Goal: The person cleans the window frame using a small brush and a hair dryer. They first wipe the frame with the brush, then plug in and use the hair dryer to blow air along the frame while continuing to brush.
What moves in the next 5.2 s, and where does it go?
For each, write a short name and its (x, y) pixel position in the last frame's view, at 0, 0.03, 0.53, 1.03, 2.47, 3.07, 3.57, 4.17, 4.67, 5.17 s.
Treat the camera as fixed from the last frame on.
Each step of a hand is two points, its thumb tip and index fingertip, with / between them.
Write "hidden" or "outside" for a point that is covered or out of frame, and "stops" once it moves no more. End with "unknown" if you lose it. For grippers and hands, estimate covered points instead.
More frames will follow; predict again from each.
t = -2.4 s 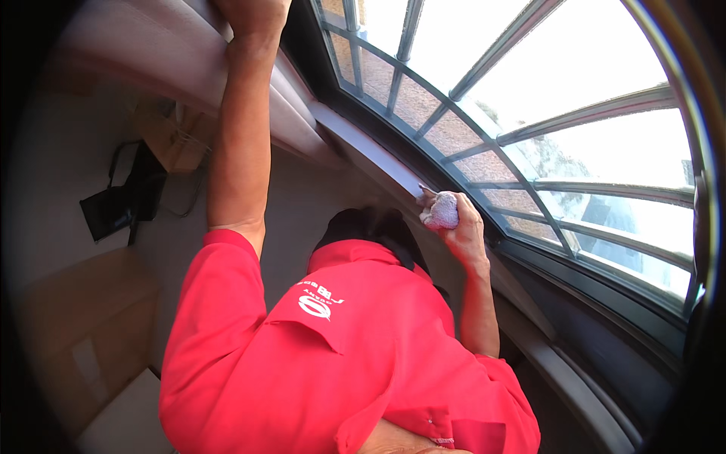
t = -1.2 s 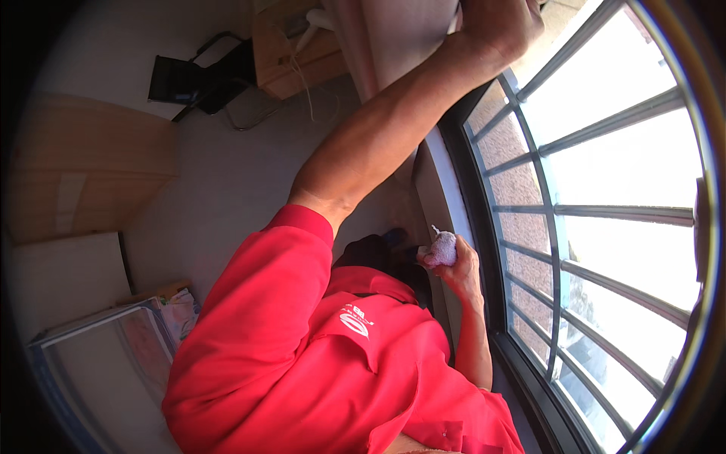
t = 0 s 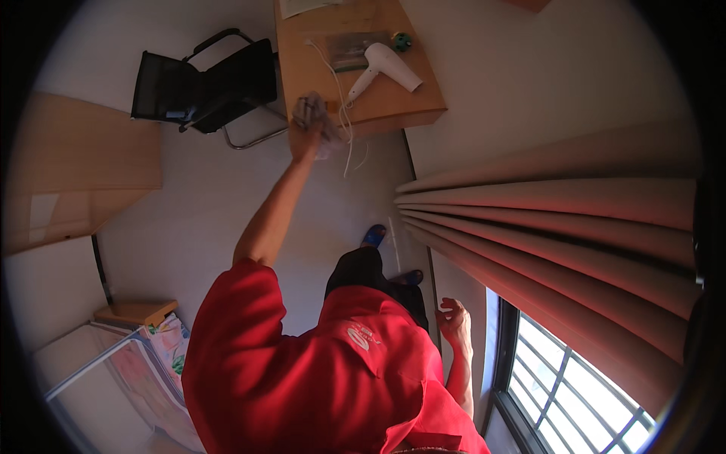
crumpled grey cloth: (316, 121) (313, 118) (323, 104) (332, 114) stops
pink curtain: (556, 238) (556, 238) (556, 238) (587, 127) (524, 85) (506, 83) (511, 76) (557, 61) (542, 53) (534, 1)
dark-framed sliding window pane: (567, 392) (567, 392) (567, 392) (567, 392) (589, 355) (592, 349) (591, 352) (636, 358) (616, 383) (581, 410)
left hand: (323, 122)/(312, 117) (316, 113)/(304, 109) (339, 139)/(335, 125) (527, 301)/(533, 298) (637, 261)/(638, 254) (630, 267)/(630, 256) (628, 259)/(630, 246) (615, 272)/(627, 251) (604, 275)/(618, 265) (600, 253)/(612, 247)
right hand: (437, 313)/(442, 302) (438, 313)/(443, 303) (522, 316)/(529, 312) (571, 296)/(601, 270) (646, 268)/(648, 276) (641, 274)/(644, 278) (637, 276)/(639, 282) (629, 278)/(630, 286) (621, 336)/(624, 336) (592, 377)/(595, 375)

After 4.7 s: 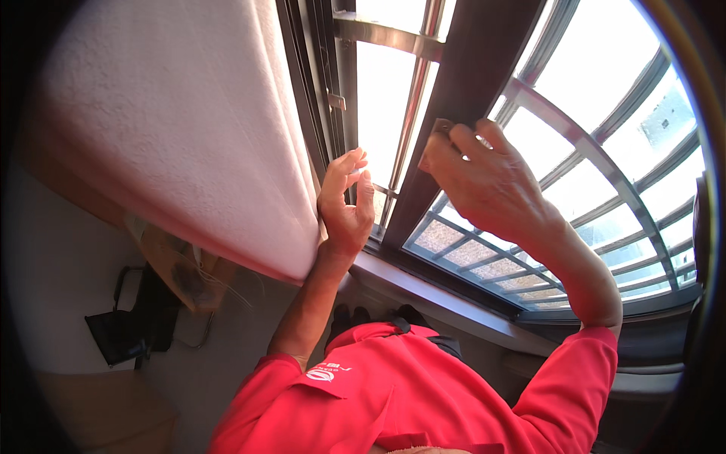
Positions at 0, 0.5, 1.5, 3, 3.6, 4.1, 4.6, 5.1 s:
pink curtain: (193, 142) (158, 139) (196, 145) (309, 254) (181, 170) (162, 155) (175, 161) (210, 239)
dark-framed sliding window pane: (567, 182) (587, 239) (600, 285) (642, 317) (588, 307) (577, 307) (575, 307) (582, 314)
left hand: (366, 173)/(360, 152) (325, 176)/(325, 159) (359, 134)/(337, 106) (314, 127)/(317, 127) (352, 138)/(330, 109) (352, 136)/(336, 105) (366, 163)/(356, 138) (296, 219)/(301, 207)
right hand: (450, 171)/(453, 166) (510, 227)/(509, 222) (565, 273)/(564, 269) (585, 296)/(600, 304) (591, 295)/(602, 300) (588, 297)/(598, 301) (587, 295)/(598, 300) (594, 295)/(594, 311)

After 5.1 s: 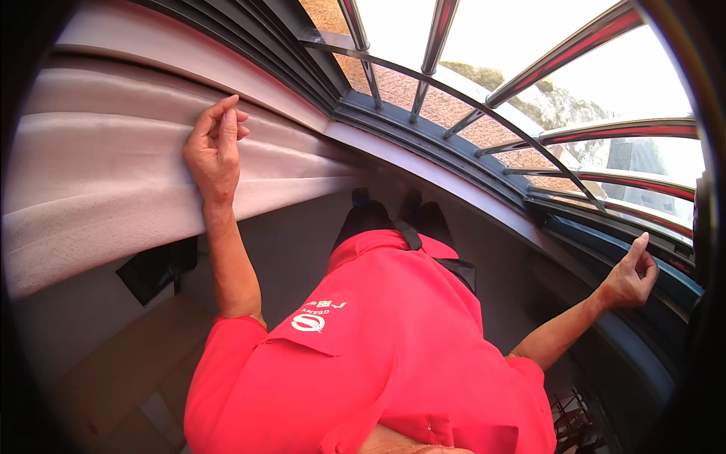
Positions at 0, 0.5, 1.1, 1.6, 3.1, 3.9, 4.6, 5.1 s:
small yellow-bristled brush: hidden hidden hidden hidden hidden hidden (592, 250) (545, 225)
pink curtain: (130, 170) (193, 161) (196, 160) (254, 100) (254, 100) (254, 100) (199, 117) (179, 109)
dark-framed sliding window pane: (624, 250) (640, 275) (642, 280) (638, 262) stops
left hand: (232, 110)/(238, 95) (240, 121)/(245, 106) (264, 130)/(270, 115) (359, 205)/(364, 184) (179, 206)/(178, 205) (306, 226)/(305, 223) (308, 141)/(310, 123) (310, 121)/(301, 121)
right hand: (643, 233)/(639, 253) (648, 245)/(648, 253) (630, 244)/(636, 240) (389, 197)/(381, 161) (361, 233)/(361, 220) (315, 227)/(319, 221) (582, 258)/(591, 255) (541, 227)/(546, 223)

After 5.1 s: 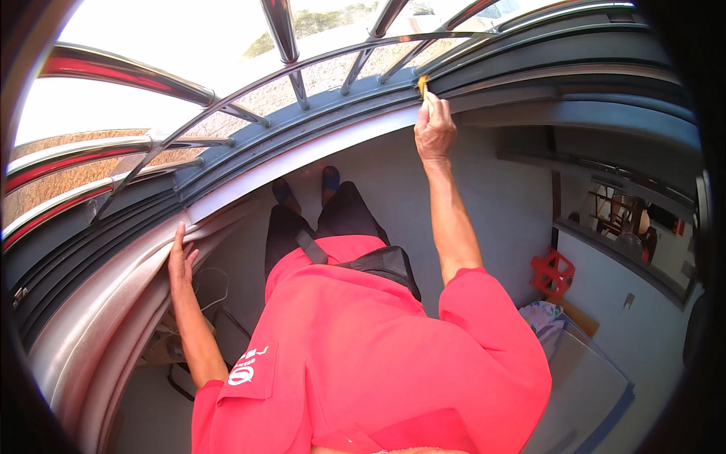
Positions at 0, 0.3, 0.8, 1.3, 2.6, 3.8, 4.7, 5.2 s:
small yellow-bristled brush: (427, 95) (476, 89) (460, 72) (436, 78) hidden hidden hidden (537, 58)
pink curtain: (108, 323) (105, 324) (110, 321) (123, 311) (121, 253) hidden hidden (108, 304)
left hand: (178, 228)/(178, 228) (169, 219)/(171, 224) (170, 219)/(175, 228) (171, 221)/(175, 225) (181, 202)/(183, 198) (188, 174)/(191, 175) (189, 180)/(194, 182) (177, 210)/(179, 210)
right hand: (424, 102)/(426, 93) (468, 104)/(473, 92) (446, 85)/(445, 80) (431, 92)/(431, 86) unknown

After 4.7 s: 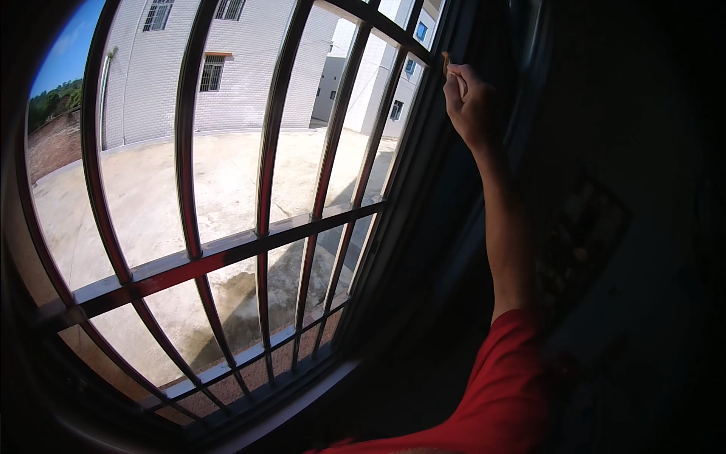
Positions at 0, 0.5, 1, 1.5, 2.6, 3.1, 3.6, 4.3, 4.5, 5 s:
small yellow-bristled brush: (453, 72) (372, 296) (342, 351) (337, 353) (332, 353) (339, 355) (335, 359) (343, 357) (342, 366) (349, 367)
left hand: (191, 438)/(193, 443) outside outside outside outside stops
right hand: (451, 78)/(452, 69) (373, 303)/(371, 296) (349, 360)/(345, 354) (337, 365)/(333, 359) (337, 365)/(333, 358) (339, 368)/(335, 362) (340, 367)/(337, 361) (345, 365)/(344, 360) (347, 364)/(346, 364) (347, 365)/(348, 365)

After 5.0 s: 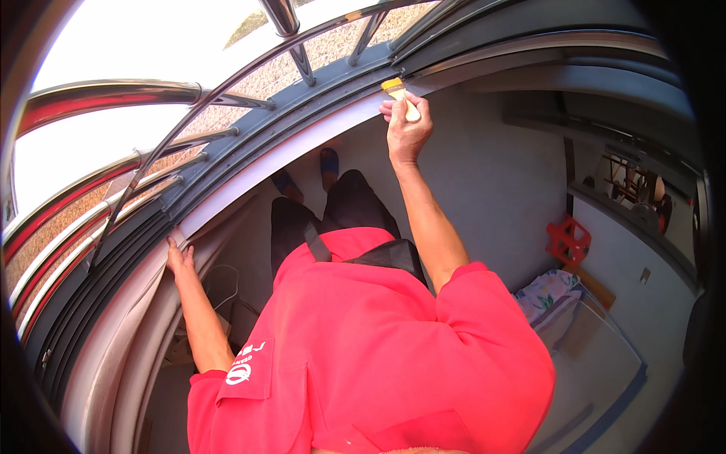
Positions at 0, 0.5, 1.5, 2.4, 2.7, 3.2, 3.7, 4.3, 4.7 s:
small yellow-bristled brush: (399, 95) (396, 90) (388, 72) (392, 65) (396, 70) (369, 65) (386, 49) (382, 62) (387, 52)
left hand: (167, 234)/(174, 240) (166, 234)/(172, 241) (167, 234)/(173, 239) (168, 232)/(174, 239) (169, 233)/(174, 238) (170, 231)/(176, 238) (172, 232)/(179, 238) (194, 208)/(208, 212) (197, 206)/(207, 203)
right hand: (397, 93)/(398, 90) (400, 89)/(398, 86) (384, 87)/(386, 75) (390, 75)/(392, 63) (392, 75)/(390, 63) (359, 69)/(360, 60) (381, 55)/(387, 44) (380, 75)/(381, 62) (386, 54)/(388, 41)

